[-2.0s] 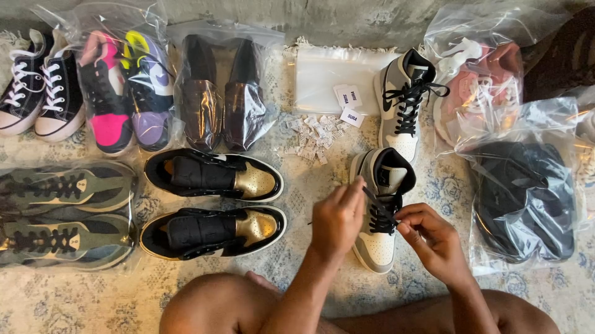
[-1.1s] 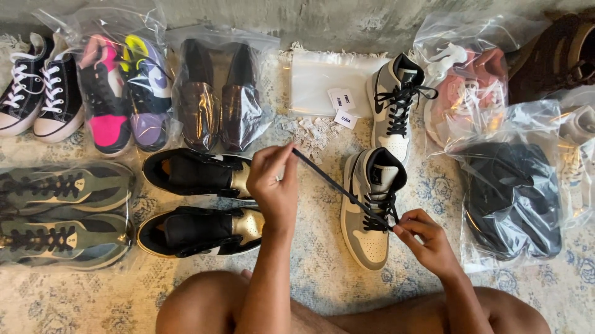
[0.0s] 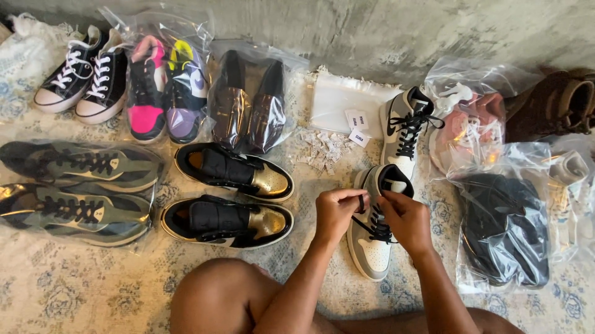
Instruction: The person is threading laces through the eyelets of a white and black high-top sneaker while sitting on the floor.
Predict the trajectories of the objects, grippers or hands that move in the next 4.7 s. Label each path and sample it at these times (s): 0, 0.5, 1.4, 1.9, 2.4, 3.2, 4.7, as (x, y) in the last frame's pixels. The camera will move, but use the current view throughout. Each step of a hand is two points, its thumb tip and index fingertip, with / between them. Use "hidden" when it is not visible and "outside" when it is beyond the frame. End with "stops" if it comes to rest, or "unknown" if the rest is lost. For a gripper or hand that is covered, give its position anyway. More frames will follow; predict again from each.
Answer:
black shoelace: (377, 221) (378, 220) (379, 215) (382, 214) (383, 217) (386, 220) (391, 222)
left hand: (366, 199)/(364, 190) (366, 199)/(365, 192) (371, 199)/(366, 195) (376, 199)/(375, 194) (373, 202)/(377, 197) (382, 194)/(374, 192) (387, 216)/(384, 219)
right hand: (382, 200)/(382, 193) (384, 209)/(381, 199) (385, 209)/(382, 196) (391, 201)/(385, 191) (391, 197)/(384, 195) (419, 193)/(414, 196) (400, 216)/(403, 216)

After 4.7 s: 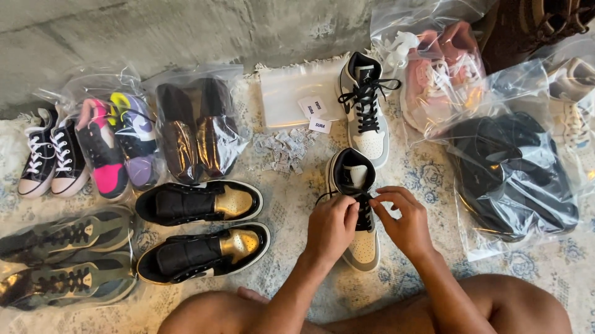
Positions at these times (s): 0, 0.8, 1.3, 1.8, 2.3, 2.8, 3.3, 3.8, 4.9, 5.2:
left hand: (355, 205)/(355, 208) (345, 199)/(336, 200) (340, 201)/(336, 198) (343, 197)/(341, 199) (343, 195)/(340, 199) (341, 196)/(338, 199) (344, 205)/(334, 199) (334, 201)/(338, 202) (339, 197)/(342, 187) (328, 202)/(324, 185)
right hand: (372, 200)/(375, 199) (418, 195)/(419, 197) (452, 207)/(453, 204) (372, 201)/(373, 189) (368, 202)/(369, 198) (380, 202)/(379, 200) (382, 208)/(384, 202) (385, 205)/(381, 204) (406, 198)/(402, 199) (398, 199)/(395, 198)

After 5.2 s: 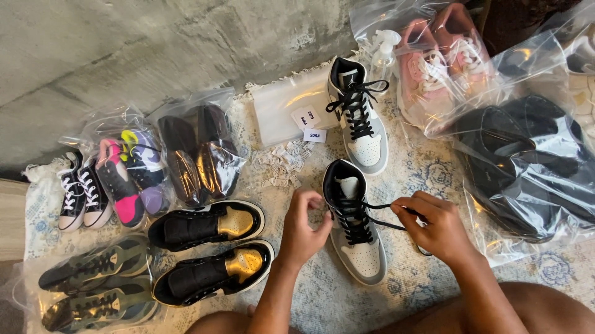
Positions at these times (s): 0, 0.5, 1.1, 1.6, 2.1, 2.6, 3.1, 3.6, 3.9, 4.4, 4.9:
black shoelace: (359, 218) (349, 218) (346, 217) (348, 217) (349, 221) stops
left hand: (328, 213)/(321, 198) (328, 208)/(319, 199) (338, 206)/(323, 196) (335, 212)/(337, 192) (333, 209)/(340, 193) (338, 210)/(339, 203) (341, 212)/(342, 198) (335, 209)/(345, 194) (335, 208)/(339, 199) (337, 208)/(341, 195) (339, 209)/(345, 195)
right hand: (397, 207)/(394, 206) (354, 215)/(348, 205) (347, 214)/(345, 208) (350, 209)/(349, 206) stops

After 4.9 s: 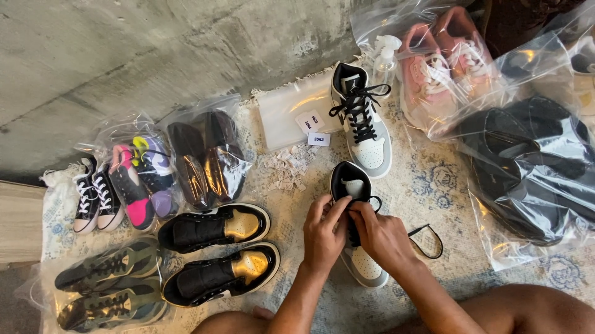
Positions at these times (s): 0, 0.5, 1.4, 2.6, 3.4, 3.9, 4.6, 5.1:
black shoelace: (353, 225) (355, 226) (367, 224) (350, 242) (365, 218) (371, 224) (362, 224) (339, 246)
left hand: (344, 211)/(350, 197) (341, 210)/(346, 195) (354, 208)/(352, 194) (337, 216)/(339, 210) (320, 219)/(319, 204) (359, 209)/(353, 215) (348, 207)/(345, 211) (329, 219)/(330, 229)
right hand: (357, 214)/(355, 210) (357, 221)/(354, 211) (423, 224)/(415, 215) (391, 293)/(392, 288) (382, 232)/(397, 219) (378, 216)/(394, 213) (391, 240)/(394, 247) (453, 277)/(452, 313)

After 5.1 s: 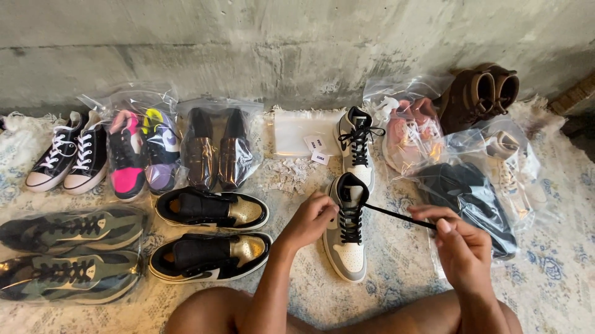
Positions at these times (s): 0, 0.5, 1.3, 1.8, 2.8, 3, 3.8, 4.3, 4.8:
black shoelace: (351, 222) (350, 222) (352, 227) (354, 224) (359, 217) (353, 225) (353, 221) (361, 208) (352, 225)
left hand: (335, 209)/(333, 219) (323, 207)/(314, 215) (346, 216)/(340, 221) (346, 232)/(342, 234) (349, 211)/(342, 221) (348, 218)/(332, 214) (351, 236)/(346, 239) (341, 206)/(340, 213) (338, 215)/(327, 210)
right hand: (442, 228)/(441, 249) (432, 220)/(421, 238) (359, 219)/(362, 220) (363, 232)/(364, 233) (389, 215)/(389, 227) (374, 218)/(381, 213) (357, 239)/(353, 237) (419, 220)/(416, 232) (392, 220)/(393, 221)

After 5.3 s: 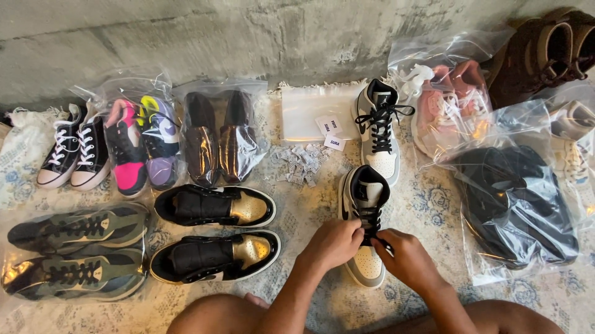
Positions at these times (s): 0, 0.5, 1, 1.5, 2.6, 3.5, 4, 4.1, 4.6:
white, grey and black high-top sneaker: (363, 225) (363, 225) (363, 225) (363, 225) (363, 225) (368, 224) (388, 232) (381, 236) (370, 227)
black shoelace: (368, 225) (370, 223) (373, 219) (375, 222) (361, 229) (375, 223) (397, 247) (390, 259) (346, 265)
left hand: (359, 234)/(354, 241) (350, 250)/(344, 260) (350, 275)/(352, 279) (382, 312)/(373, 316) (398, 322)/(395, 301) (391, 237)/(360, 186) (394, 228)/(384, 188) (387, 215)/(377, 178) (369, 211)/(352, 165)
right hand: (378, 246)/(375, 243) (391, 247)/(392, 248) (390, 250)/(390, 245) (388, 262)/(390, 258) (339, 248)/(333, 240) (354, 227)/(383, 196) (403, 223)/(392, 208) (383, 237)/(379, 221) (357, 248)/(382, 217)

